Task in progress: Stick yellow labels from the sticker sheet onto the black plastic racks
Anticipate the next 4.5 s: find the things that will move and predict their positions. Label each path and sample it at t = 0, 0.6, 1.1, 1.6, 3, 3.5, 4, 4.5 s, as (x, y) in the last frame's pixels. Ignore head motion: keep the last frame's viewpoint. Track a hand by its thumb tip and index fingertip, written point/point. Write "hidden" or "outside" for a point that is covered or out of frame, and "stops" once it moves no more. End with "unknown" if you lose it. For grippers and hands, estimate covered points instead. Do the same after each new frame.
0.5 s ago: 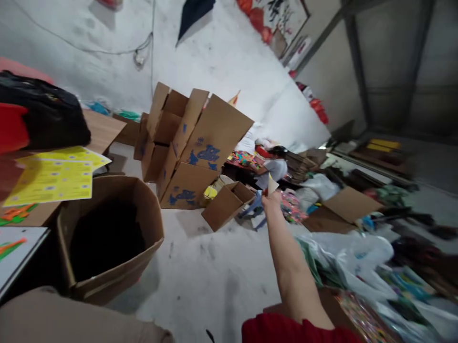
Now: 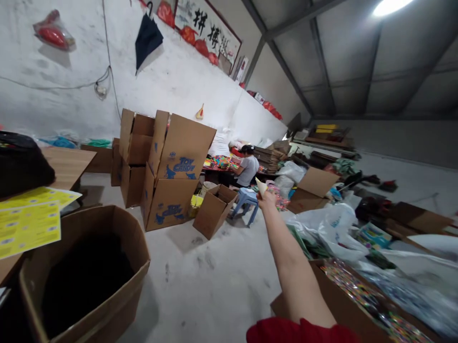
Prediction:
yellow label: (177, 201) (47, 249) hidden hidden hidden hidden hidden hidden

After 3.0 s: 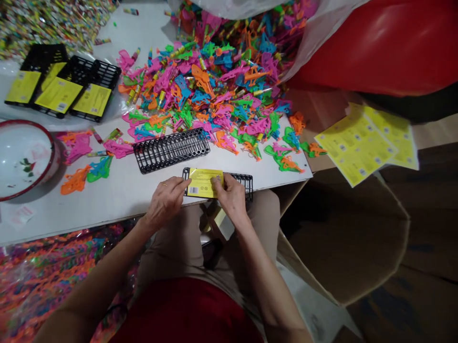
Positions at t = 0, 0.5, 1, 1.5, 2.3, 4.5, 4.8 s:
black plastic rack: (172, 150) (172, 150) (172, 150) (172, 150) hidden hidden (189, 164)
yellow sticker sheet: (356, 148) (356, 148) (356, 148) (356, 148) (356, 148) (389, 137) (435, 132)
left hand: (182, 191)/(191, 180) (181, 195)/(191, 187) (182, 195)/(192, 184) (180, 198)/(193, 189) (182, 199)/(190, 190) unknown
right hand: (214, 179)/(218, 187) (214, 179)/(217, 187) (216, 179)/(218, 188) (215, 179)/(217, 187) (201, 187)/(212, 166) (387, 176)/(375, 168) (438, 156)/(416, 154)

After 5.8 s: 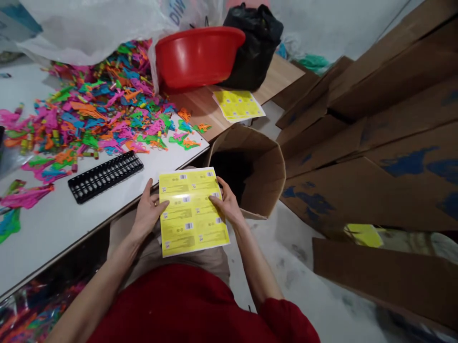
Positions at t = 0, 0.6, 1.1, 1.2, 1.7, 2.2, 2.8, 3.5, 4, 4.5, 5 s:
yellow sticker sheet: (192, 211) (185, 215) (187, 221) (187, 222) (191, 227) (197, 222) (185, 215) stops
left hand: (170, 201)/(152, 181) (159, 205)/(161, 203) (166, 196)/(167, 198) (165, 196)/(167, 199) (170, 196)/(170, 205) (163, 202)/(168, 205) (90, 207)/(100, 204) (79, 202)/(82, 192) stops
right hand: (210, 196)/(216, 179) (222, 201)/(220, 201) (181, 194)/(178, 185) (169, 199)/(164, 190) (177, 203)/(173, 204) unknown

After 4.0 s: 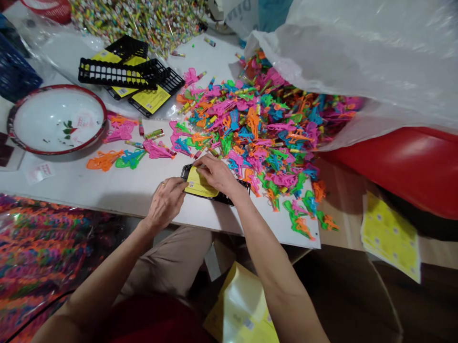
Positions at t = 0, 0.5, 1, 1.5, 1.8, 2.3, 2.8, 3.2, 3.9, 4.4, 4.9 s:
black plastic rack: (215, 185) (215, 185) (215, 185) (215, 185) (215, 185) (216, 184) (212, 180) (165, 76) hidden hidden (109, 75)
yellow label: (203, 183) (204, 183) (204, 183) (204, 181) (204, 180) (206, 182) (203, 177) (149, 84) hidden hidden (113, 76)
yellow sticker sheet: (243, 310) (243, 310) (243, 310) (243, 310) (243, 310) (243, 310) (243, 310) (243, 310) (254, 319) (241, 321) (239, 335)
left hand: (184, 191)/(190, 184) (184, 191)/(191, 184) (184, 191)/(191, 185) (183, 192)/(192, 185) (183, 198)/(190, 188) (193, 195)/(195, 181) (203, 190)/(207, 167) (181, 118)/(158, 78) (249, 280)/(249, 268) (252, 276)/(245, 270) (255, 284)/(250, 285)
right hand: (200, 169)/(193, 167) (200, 169)/(193, 167) (200, 169)/(193, 166) (204, 166)/(196, 156) (153, 208)/(159, 178) (206, 201)/(219, 176) (212, 196)/(217, 176) (298, 216)/(295, 189) (289, 280)/(278, 257) (254, 282)/(249, 274) (287, 319)/(282, 312)

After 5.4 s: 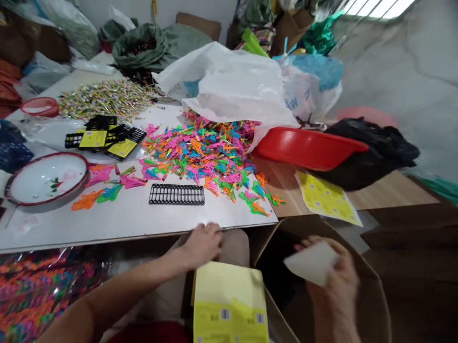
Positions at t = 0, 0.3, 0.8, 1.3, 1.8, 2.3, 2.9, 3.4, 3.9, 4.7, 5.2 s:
black plastic rack: (177, 194) (185, 205) (188, 211) stops
yellow label: (313, 263) (209, 212) (183, 210) (182, 211) (192, 209) (209, 224) (210, 232) (211, 234) (208, 237) (202, 231) (186, 232)
left hand: (214, 244)/(214, 239) (188, 224)/(194, 214) (164, 218)/(165, 213) (175, 202)/(172, 201) (182, 199)/(175, 186) (212, 217)/(207, 216) (212, 219)/(208, 222) (212, 220)/(209, 222) (213, 221)/(208, 223) (203, 216)/(200, 219) (174, 222)/(178, 206)
right hand: (314, 248)/(321, 241) (214, 205)/(212, 199) (184, 199)/(178, 196) (192, 212)/(199, 196) (206, 217)/(208, 200) (223, 236)/(226, 219) (227, 228)/(221, 223) (228, 225)/(222, 221) (228, 227)/(225, 226) (228, 229)/(226, 222) (197, 219)/(197, 220)

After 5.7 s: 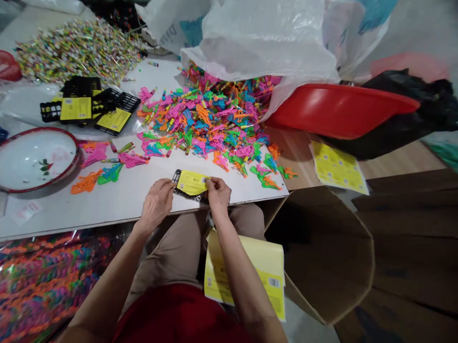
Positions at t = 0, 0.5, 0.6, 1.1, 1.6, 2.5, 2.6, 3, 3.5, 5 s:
black plastic rack: (200, 189) (200, 189) (200, 189) (200, 189) (203, 188) (200, 193) (207, 198) (196, 195) hidden hidden
yellow label: (192, 183) (191, 183) (191, 183) (191, 184) (191, 183) (188, 190) (190, 194) (183, 194) hidden hidden
left hand: (172, 190)/(178, 185) (172, 191)/(182, 184) (172, 191)/(182, 184) (172, 194)/(181, 184) (181, 186)/(186, 178) (188, 202)/(188, 181) (189, 206)/(189, 182) (177, 201)/(173, 179) (224, 219)/(221, 200) (234, 266)/(243, 236)
right hand: (207, 178)/(206, 181) (205, 178)/(204, 180) (205, 178)/(204, 179) (203, 180)/(204, 177) (195, 175)/(194, 166) (187, 198)/(191, 180) (187, 199)/(189, 181) (223, 213)/(221, 195) (295, 258)/(288, 247) (253, 279)/(253, 267)

